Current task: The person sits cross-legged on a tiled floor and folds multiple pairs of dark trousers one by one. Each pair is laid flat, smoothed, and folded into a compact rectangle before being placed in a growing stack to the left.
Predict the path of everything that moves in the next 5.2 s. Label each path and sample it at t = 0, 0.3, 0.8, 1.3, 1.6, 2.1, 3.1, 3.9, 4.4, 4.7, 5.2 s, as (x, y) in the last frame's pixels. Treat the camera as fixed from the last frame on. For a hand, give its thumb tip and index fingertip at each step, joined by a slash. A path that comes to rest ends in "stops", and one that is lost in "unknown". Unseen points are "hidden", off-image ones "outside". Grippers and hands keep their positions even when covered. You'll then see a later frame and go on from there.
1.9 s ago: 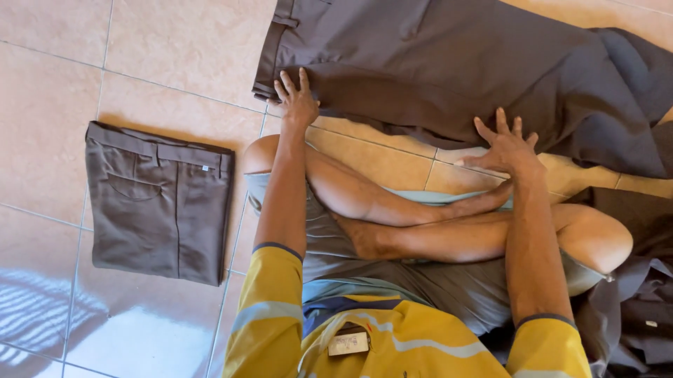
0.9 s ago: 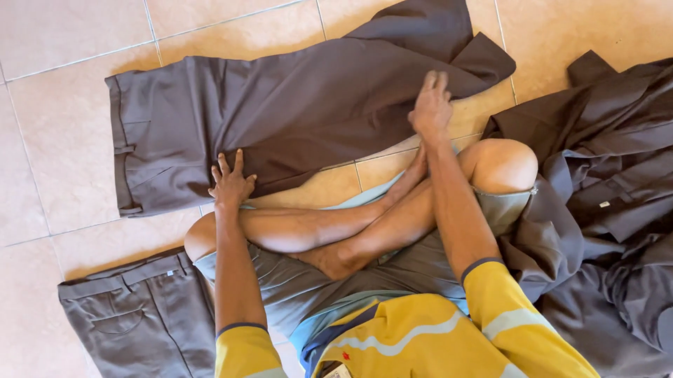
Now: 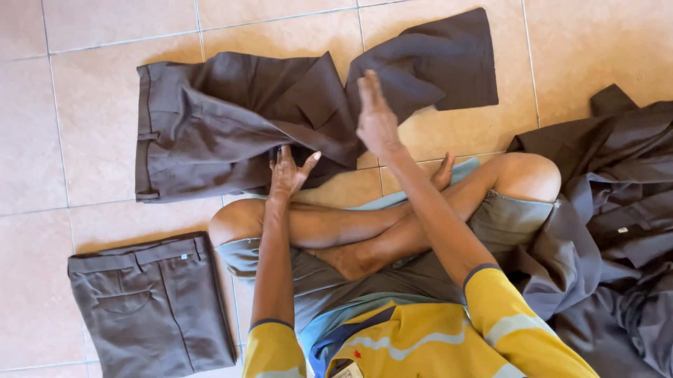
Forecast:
dark brown trousers: (305, 116) (306, 113) (300, 129) (304, 127) (294, 128) (301, 126) (308, 126) (300, 125) (308, 129) (311, 127) (299, 128)
left hand: (318, 155)/(290, 145) (314, 159)/(279, 148) (283, 152)/(250, 146) (280, 152)/(246, 149) (269, 160)/(231, 155) (246, 114)/(226, 123) (377, 179)/(385, 166) (241, 142)/(241, 124) (285, 186)/(293, 188) (317, 181)/(302, 166) (316, 169)/(298, 140)
right hand: (366, 117)/(363, 77) (394, 127)/(409, 103) (392, 142)/(404, 114) (393, 131)/(419, 104) (387, 139)/(408, 106) (386, 140)/(406, 108) (462, 96)/(470, 105) (510, 4)/outside (501, 120)/(494, 114) (515, 123)/(516, 116) (442, 121)/(464, 101)

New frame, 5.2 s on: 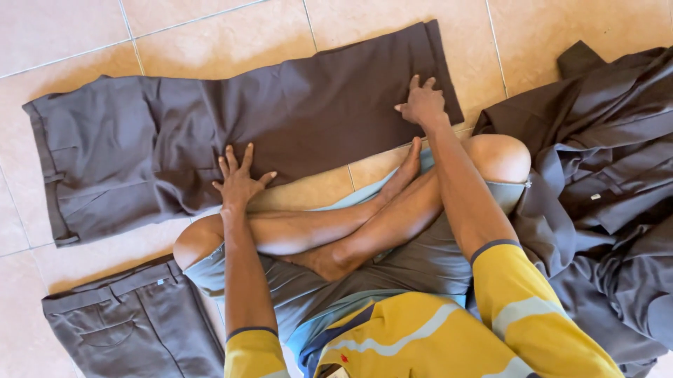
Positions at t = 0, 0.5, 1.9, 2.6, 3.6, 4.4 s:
dark brown trousers: (250, 131) (250, 120) (263, 113) (273, 113) (261, 112) (255, 116)
left hand: (275, 173)/(252, 143) (288, 165)/(265, 138) (281, 176)/(231, 154) (257, 164)/(202, 167) (275, 172)/(220, 165) (277, 170)/(240, 150)
right hand: (401, 103)/(422, 78) (444, 70)/(447, 65) (367, 81)/(379, 56) (366, 81)/(384, 56) (463, 62)/(482, 57) (453, 68)/(468, 62)

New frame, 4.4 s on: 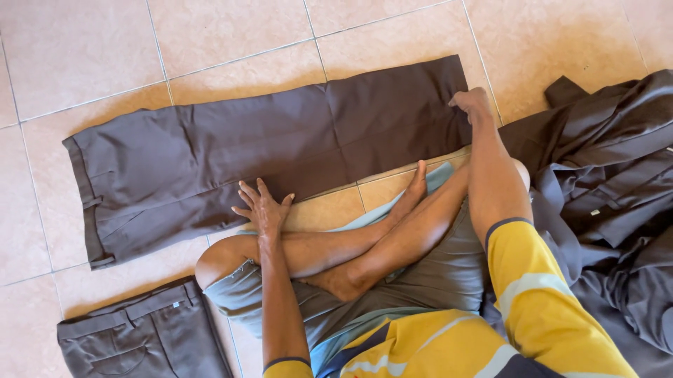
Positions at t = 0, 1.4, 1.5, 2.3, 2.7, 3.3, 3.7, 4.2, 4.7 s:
dark brown trousers: (273, 149) (277, 149) (274, 150) (256, 157) (297, 142) (271, 151) (269, 156) (279, 151) (317, 144)
left hand: (292, 198)/(258, 180) (290, 195)/(270, 179) (290, 194)/(271, 179) (287, 190)/(278, 183) (290, 191)/(282, 184) (292, 183)/(288, 182) (275, 189)/(268, 180) (280, 191)/(272, 178) (316, 192)/(315, 168)
right hand: (452, 104)/(465, 100) (405, 112)/(428, 101) (391, 123)/(412, 110) (399, 124)/(409, 117) (378, 126)/(398, 112) (318, 161)/(311, 151) (380, 123)/(396, 119) (395, 129)/(403, 127) (428, 91)/(439, 97)

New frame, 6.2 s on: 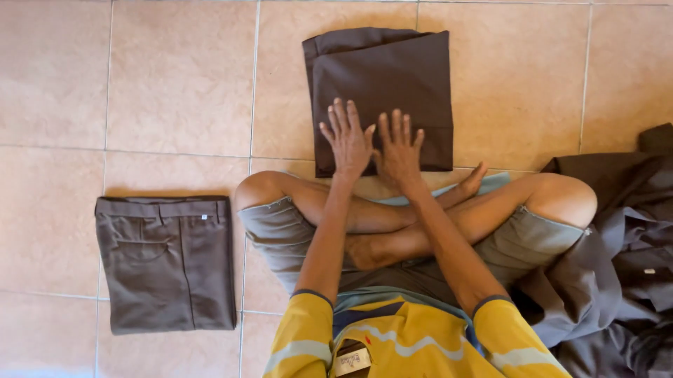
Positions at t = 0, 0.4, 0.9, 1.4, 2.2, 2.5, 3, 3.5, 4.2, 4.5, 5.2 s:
dark brown trousers: (381, 102) (379, 96) (381, 101) (379, 96) (381, 101) (384, 100) (382, 101) (379, 88) (372, 96) (374, 95) (398, 80)
left hand: (372, 130)/(353, 106) (360, 139)/(337, 115) (366, 142)/(338, 115) (368, 136)/(338, 111) (356, 94)/(343, 71) (342, 84)/(323, 66) (330, 115)/(308, 115) (331, 69)/(319, 61) (388, 178)/(388, 155) (338, 143)/(320, 126) (322, 133)/(316, 128)
right hand: (376, 147)/(393, 114) (424, 131)/(455, 123) (385, 83)/(404, 55) (405, 78)/(432, 53) (412, 146)/(436, 125) (413, 145)/(436, 124) (414, 146)/(440, 123) (412, 135)/(440, 120) (432, 134)/(423, 142) (393, 146)/(399, 154) (433, 138)/(450, 139)

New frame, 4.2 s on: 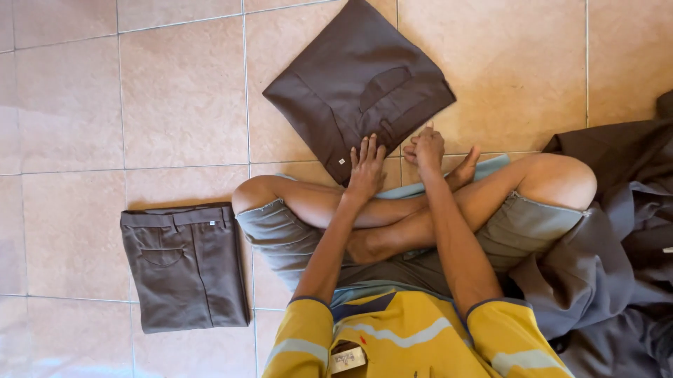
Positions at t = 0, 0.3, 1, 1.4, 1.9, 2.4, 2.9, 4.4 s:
dark brown trousers: (357, 92) (360, 91) (383, 73) (390, 75) (389, 96) (384, 93) (372, 96) (379, 97)
left hand: (383, 172)/(380, 149) (330, 142)/(311, 128) (314, 135)/(308, 130) (327, 145)/(329, 146) (383, 154)/(352, 121) (391, 165)/(361, 127) (342, 138)/(315, 108) (330, 122)/(308, 117)
right hand: (425, 123)/(417, 132) (384, 140)/(393, 147) (426, 127)/(444, 126) (431, 117)/(455, 97) (436, 94)/(461, 82) (467, 91)/(479, 88) (435, 119)/(452, 110) (432, 108)/(452, 110)

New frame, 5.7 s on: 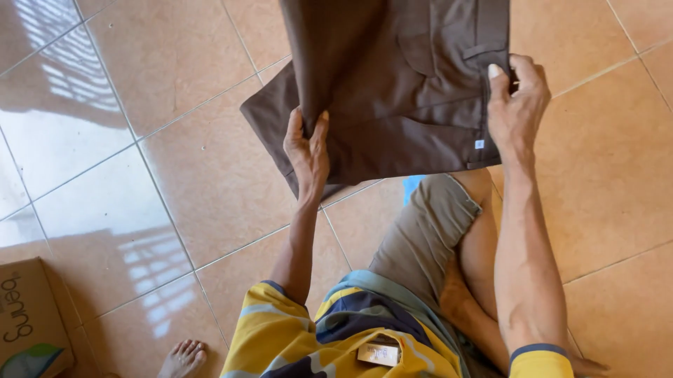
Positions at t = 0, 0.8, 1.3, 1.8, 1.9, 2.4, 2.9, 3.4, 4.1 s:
dark brown trousers: (400, 79) outside (665, 273) (446, 90) (446, 90) hidden hidden hidden hidden
left hand: (327, 114)/(321, 123) (579, 233)/(566, 217) (571, 221)/(561, 202) (500, 120)/(475, 78) (501, 127)/(479, 82) outside outside outside outside
right hand: (503, 72)/(508, 67) (654, 364)/outside (631, 340)/outside (628, 200)/outside (620, 205)/outside outside outside outside outside

